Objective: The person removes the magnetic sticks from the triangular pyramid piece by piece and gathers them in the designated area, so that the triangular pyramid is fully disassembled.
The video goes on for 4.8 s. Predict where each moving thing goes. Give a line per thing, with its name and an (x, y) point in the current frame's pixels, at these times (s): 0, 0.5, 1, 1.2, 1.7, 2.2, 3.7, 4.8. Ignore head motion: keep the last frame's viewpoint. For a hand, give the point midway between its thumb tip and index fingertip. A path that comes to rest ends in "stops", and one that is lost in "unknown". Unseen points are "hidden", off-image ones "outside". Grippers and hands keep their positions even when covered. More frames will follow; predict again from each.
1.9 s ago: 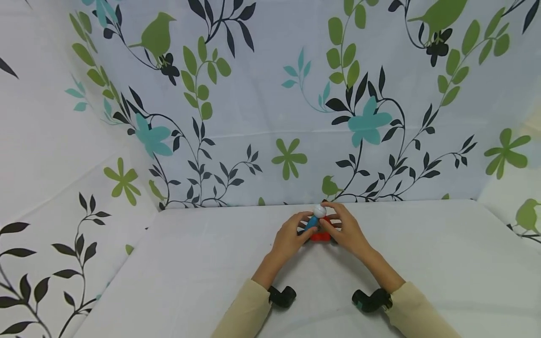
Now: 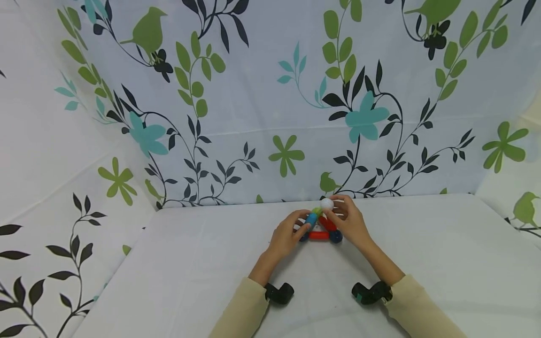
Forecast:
white magnetic ball: (326, 205) (334, 202) (346, 204) (348, 209) (349, 215) stops
red magnetic stick: (331, 223) (335, 219) (341, 220) (342, 223) (342, 226) stops
lime green magnetic stick: (319, 209) (324, 209) (331, 209) (333, 211) (333, 216) stops
light blue magnetic stick: (311, 220) (310, 219) (310, 219) (310, 219) (310, 219) (308, 220) (286, 225) hidden
left hand: (306, 218) (305, 217) (305, 218) (305, 218) (305, 218) (305, 217) (287, 221) (300, 215)
right hand: (323, 205) (329, 200) (341, 201) (345, 204) (345, 212) (345, 211) (345, 211) (342, 214)

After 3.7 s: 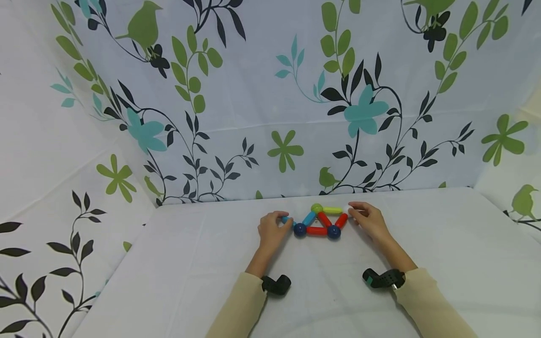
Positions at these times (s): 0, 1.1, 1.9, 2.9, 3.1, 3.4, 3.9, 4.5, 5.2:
white magnetic ball: (347, 210) (346, 213) (334, 220) (330, 223) stops
red magnetic stick: (341, 221) (339, 223) (323, 228) (317, 230) stops
dark blue magnetic ball: (334, 232) (329, 234) (311, 239) (304, 235) (304, 235) (304, 236) (305, 232) (304, 236) (304, 240)
lime green magnetic stick: (333, 210) (331, 212) (319, 217) stops
light blue magnetic stick: (286, 221) hidden (272, 221) (268, 216) stops
red magnetic stick: (317, 231) (312, 231) hidden hidden hidden hidden hidden (280, 229) (281, 229)
red magnetic stick: (324, 220) (321, 221) (305, 221) hidden hidden hidden hidden hidden hidden
lime green magnetic ball: (317, 208) (315, 210) (304, 212) stops
dark blue magnetic ball: (300, 229) hidden (276, 229) (273, 227) stops
light blue magnetic stick: (309, 219) (307, 218) hidden hidden hidden hidden hidden (281, 220) (281, 220)
left hand: (286, 216) (299, 210) (306, 219) (313, 230) (312, 231) (312, 233) (313, 231) (315, 219) (316, 213)
right hand: (344, 206) (341, 209) (329, 218) (324, 223) stops

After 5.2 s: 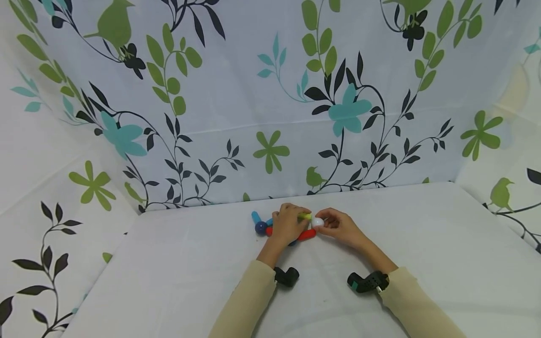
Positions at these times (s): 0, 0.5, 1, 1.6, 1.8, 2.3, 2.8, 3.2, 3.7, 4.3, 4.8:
white magnetic ball: (318, 223) (318, 222) (318, 223) (318, 223) (320, 220) (317, 219) (305, 230) (296, 247) (292, 255) stops
left hand: (304, 214) (292, 215) (290, 226) unknown
right hand: (312, 223) (312, 222) (313, 222) (312, 223) (314, 220) (313, 219) (300, 230) (291, 246) (288, 254) (286, 253) (294, 240)

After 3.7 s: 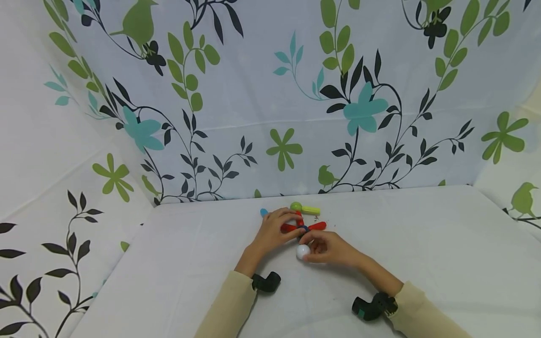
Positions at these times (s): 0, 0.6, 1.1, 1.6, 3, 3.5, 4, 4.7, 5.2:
red magnetic stick: (317, 226) (317, 226) (317, 226) (317, 228) (320, 229) (320, 229) (322, 229) (324, 238) (327, 246)
right hand: (298, 250) (296, 250) (305, 238) (312, 228) (314, 230) (314, 229) (317, 230) (320, 239) (323, 245)

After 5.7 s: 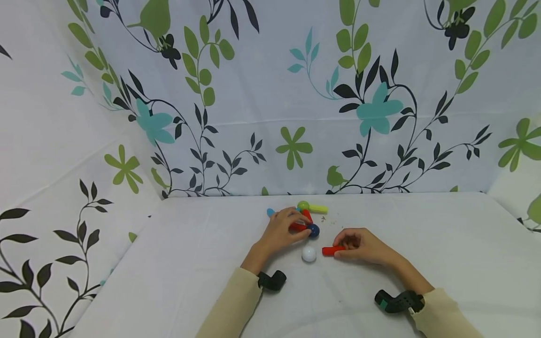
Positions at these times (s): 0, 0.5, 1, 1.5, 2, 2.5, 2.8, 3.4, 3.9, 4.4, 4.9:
right hand: (331, 250) (330, 252) (329, 243) (324, 232) (315, 229) stops

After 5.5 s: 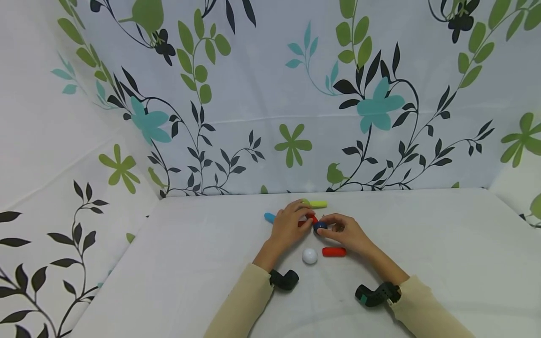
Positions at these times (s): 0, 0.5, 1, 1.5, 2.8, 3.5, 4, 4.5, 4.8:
dark blue magnetic ball: (320, 228) (323, 227) (323, 231) (320, 247) (315, 279) stops
left hand: (308, 216) (304, 215) (303, 214) (303, 214) (303, 215) (303, 215) (300, 211) stops
right hand: (315, 227) (318, 226) (319, 230) (315, 246) (308, 279) (307, 277) (311, 260) (318, 239) (321, 232)

